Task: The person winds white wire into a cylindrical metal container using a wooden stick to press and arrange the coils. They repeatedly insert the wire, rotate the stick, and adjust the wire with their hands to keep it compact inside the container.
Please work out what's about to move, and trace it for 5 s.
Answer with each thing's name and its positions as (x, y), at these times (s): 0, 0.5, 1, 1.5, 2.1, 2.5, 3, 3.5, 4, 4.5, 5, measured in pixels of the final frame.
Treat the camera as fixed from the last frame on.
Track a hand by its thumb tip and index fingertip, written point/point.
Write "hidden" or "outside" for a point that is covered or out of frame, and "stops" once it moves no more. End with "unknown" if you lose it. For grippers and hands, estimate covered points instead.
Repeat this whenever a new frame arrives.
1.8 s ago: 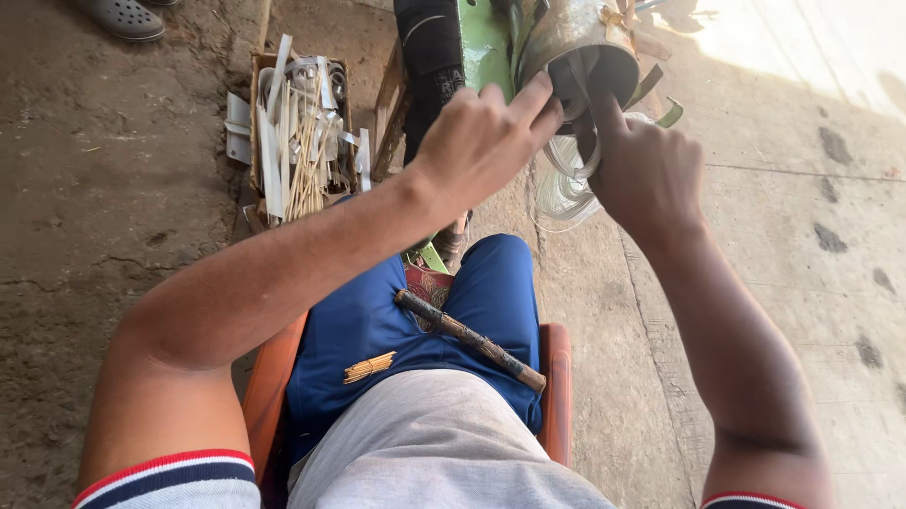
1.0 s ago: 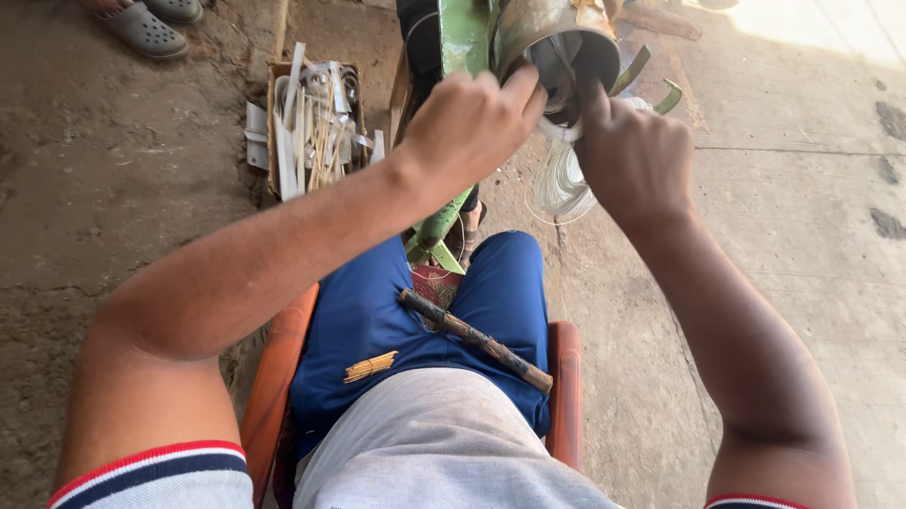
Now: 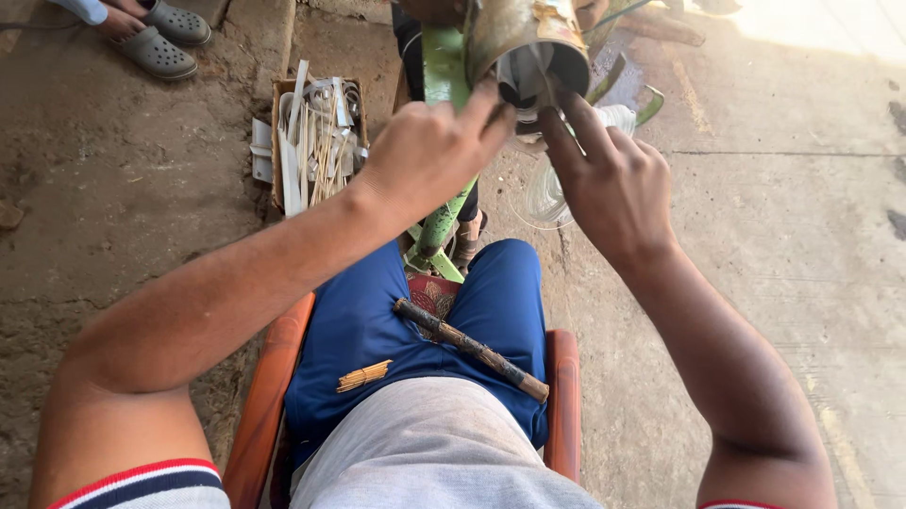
metal cylinder housing: (527, 47) (524, 52) (530, 41) (518, 49) (533, 45) (536, 41) (523, 50) (520, 57) (523, 63) stops
left hand: (477, 123)/(496, 104) (493, 114)/(493, 105) (502, 93)/(481, 90) (491, 111)/(492, 94) (499, 118)/(516, 87) (491, 115)/(510, 96) (500, 138)/(496, 125) (473, 129)/(494, 102) (480, 125)/(486, 99) (517, 129)/(494, 103) (487, 122)/(490, 104)
right hand: (558, 137)/(548, 106) (556, 132)/(543, 103) (566, 91)/(566, 90) (543, 145)/(525, 111) (530, 132)/(539, 118) (535, 149)/(536, 124) (530, 141)/(545, 120) (544, 130)/(552, 92) (544, 111)/(555, 83) (572, 112)/(577, 103) (543, 137)/(563, 92)

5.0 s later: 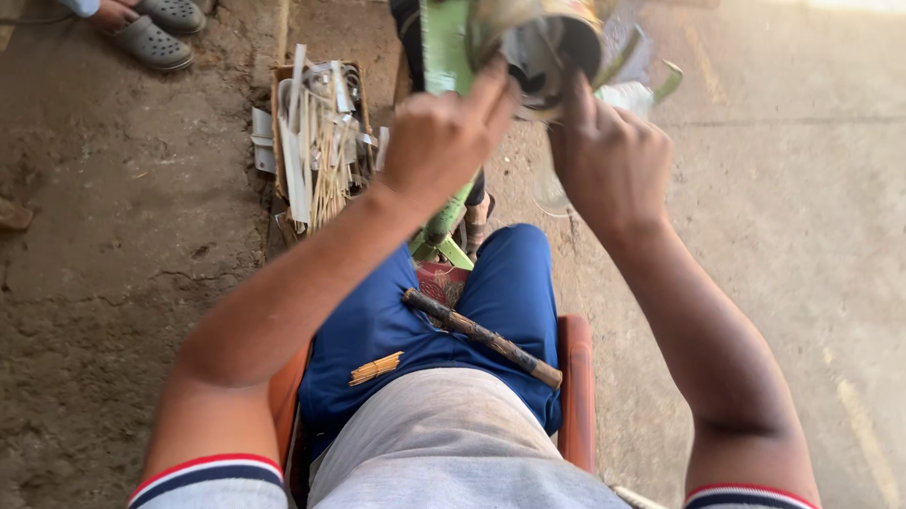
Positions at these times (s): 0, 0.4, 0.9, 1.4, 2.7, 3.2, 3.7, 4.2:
metal cylinder housing: (537, 38) (545, 35) (554, 24) (551, 18) hidden outside outside (578, 8)
green swivel stand: (446, 49) (446, 49) (446, 49) (446, 49) hidden (484, 25) stops
loose coil of white wire: (566, 163) (566, 163) (566, 163) (566, 163) hidden (435, 16) stops
white wire winding loops: (538, 78) (541, 72) (550, 62) (546, 64) hidden (599, 16) (566, 21) (569, 44)
left hand: (498, 101)/(501, 81) (489, 86)/(493, 75) (507, 57)/(498, 55) (498, 94)/(506, 81) unknown
right hand: (557, 115)/(578, 67) (563, 98)/(580, 54) (593, 51)/(581, 21) (546, 107)/(559, 79) (607, 202)/(616, 188) (666, 136)/(667, 128) outside outside

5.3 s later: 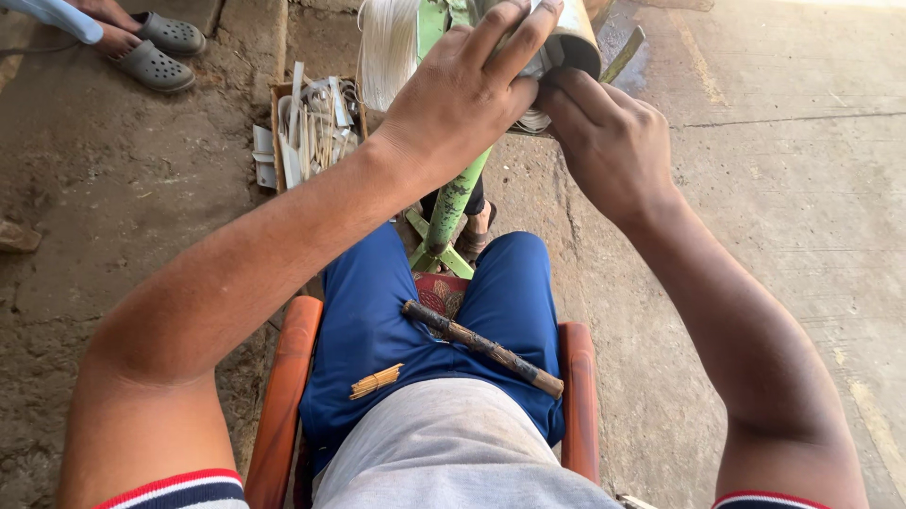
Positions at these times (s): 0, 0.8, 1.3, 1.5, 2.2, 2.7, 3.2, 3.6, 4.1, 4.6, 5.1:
metal cylinder housing: (555, 31) (544, 38) (544, 48) (532, 59) (521, 36) (504, 82) stops
white wire winding loops: (538, 92) (542, 92) (543, 84) (546, 113) (534, 91) (573, 96) stops
long wooden stick: hidden hidden hidden hidden hidden hidden (307, 262) (307, 262) (323, 179) (281, 215) (229, 193)
left hand: (504, 97)/(497, 92) (508, 134)/(522, 113) (506, 125)/(509, 110) (539, 124)/(531, 83) (469, 39)/(437, 64) (422, 131)/(394, 128) (264, 292)/(261, 307) (334, 256)/(328, 257) (344, 261)/(343, 257) (327, 318)/(311, 310) (257, 362)/(236, 347)
right hand: (552, 122)/(544, 106) (522, 163)/(546, 127) (523, 141)/(550, 89) (525, 208)/(550, 166) (526, 322)/(528, 310) (543, 316)/(543, 308) (604, 323)/(598, 321) (666, 351)/(653, 349) (696, 351)/(680, 348) (693, 327)/(692, 328) (556, 327)/(578, 281)

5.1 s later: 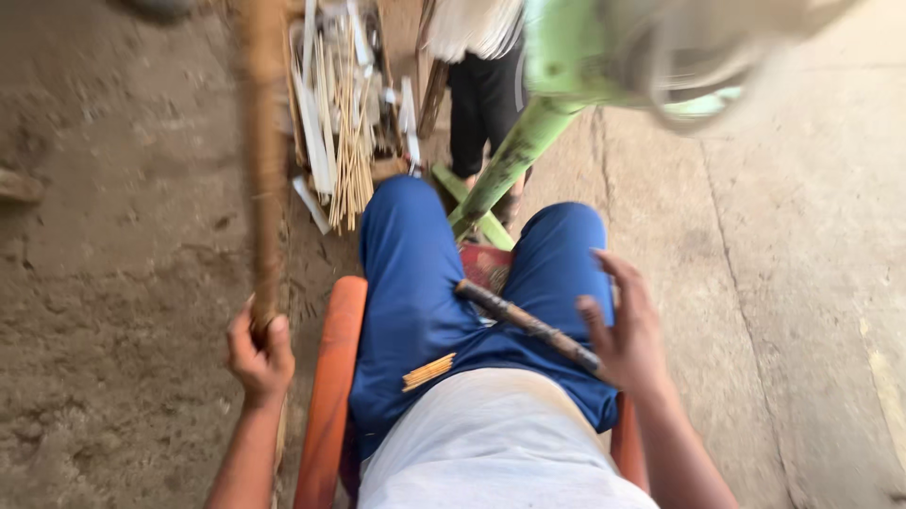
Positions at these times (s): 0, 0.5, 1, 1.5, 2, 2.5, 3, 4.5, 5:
metal cylinder housing: (679, 35) (679, 35) (644, 10) outside outside (631, 1) outside stops
long wooden stick: (265, 148) (747, 355) (874, 130) (823, 72) (839, 48) (861, 38) outside outside outside
left hand: (283, 319)/(264, 303) (544, 303)/(561, 247) (581, 36)/outside (567, 30)/outside (570, 29)/outside (573, 31)/outside (575, 34)/outside (579, 29)/outside (572, 29)/outside
right hand: (582, 301)/(608, 257) (830, 425)/(809, 329) outside (872, 219)/(756, 44) outside/(838, 27) outside/(842, 4) outside/(851, 52) outside/(882, 49) outside

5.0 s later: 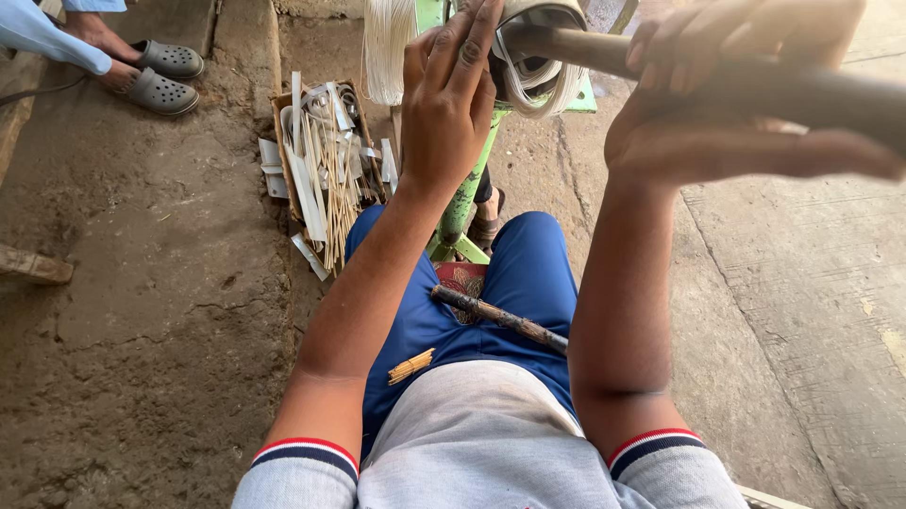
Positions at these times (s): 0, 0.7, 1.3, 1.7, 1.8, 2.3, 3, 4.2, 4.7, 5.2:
white wire winding loops: (542, 78) (542, 78) (542, 78) (542, 78) (542, 78) (542, 78) (542, 78) (560, 87) (567, 78) (564, 73)
long wooden stick: (722, 82) (732, 217) (705, 103) (693, 121) (694, 114) (697, 39) (733, 207) (733, 146) (684, 60) outside
left hand: (484, 66)/(492, 11) (484, 68)/(491, 11) (488, 67)/(495, 17) (489, 64)/(496, 14) (490, 64)/(495, 14) (493, 66)/(498, 16) (494, 73)/(499, 15) (522, 127)/(525, 102) (523, 126)/(535, 96) (522, 116)/(528, 90)
right hand: (830, 183)/outside (814, 350)/(720, 203) (753, 196)/(663, 53) (751, 220)/(655, 70) (754, 201)/(649, 59) (831, 146)/(719, 3) (890, 369)/(788, 233) (885, 295)/(769, 141) unknown

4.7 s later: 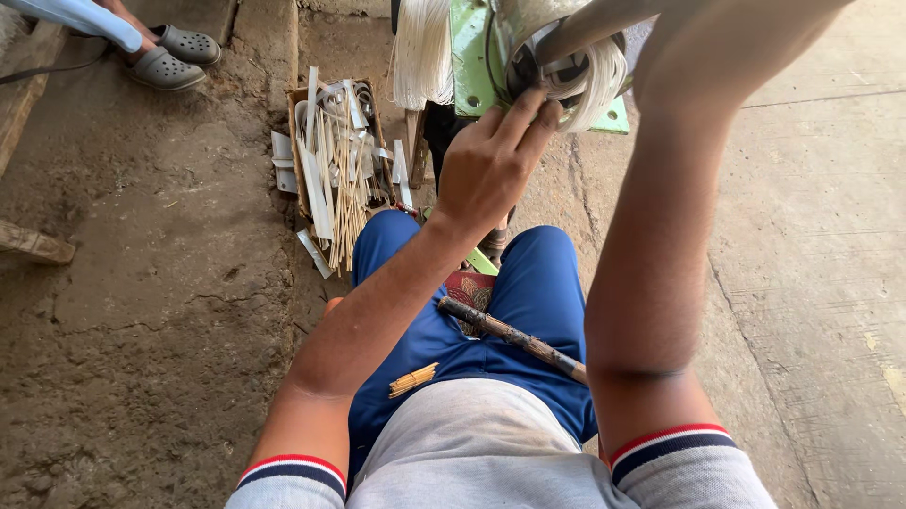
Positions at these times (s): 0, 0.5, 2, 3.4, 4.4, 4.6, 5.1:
long wooden stick: (712, 84) (677, 12) (726, 53) (750, 179) (719, 52) (759, 109) (779, 132)

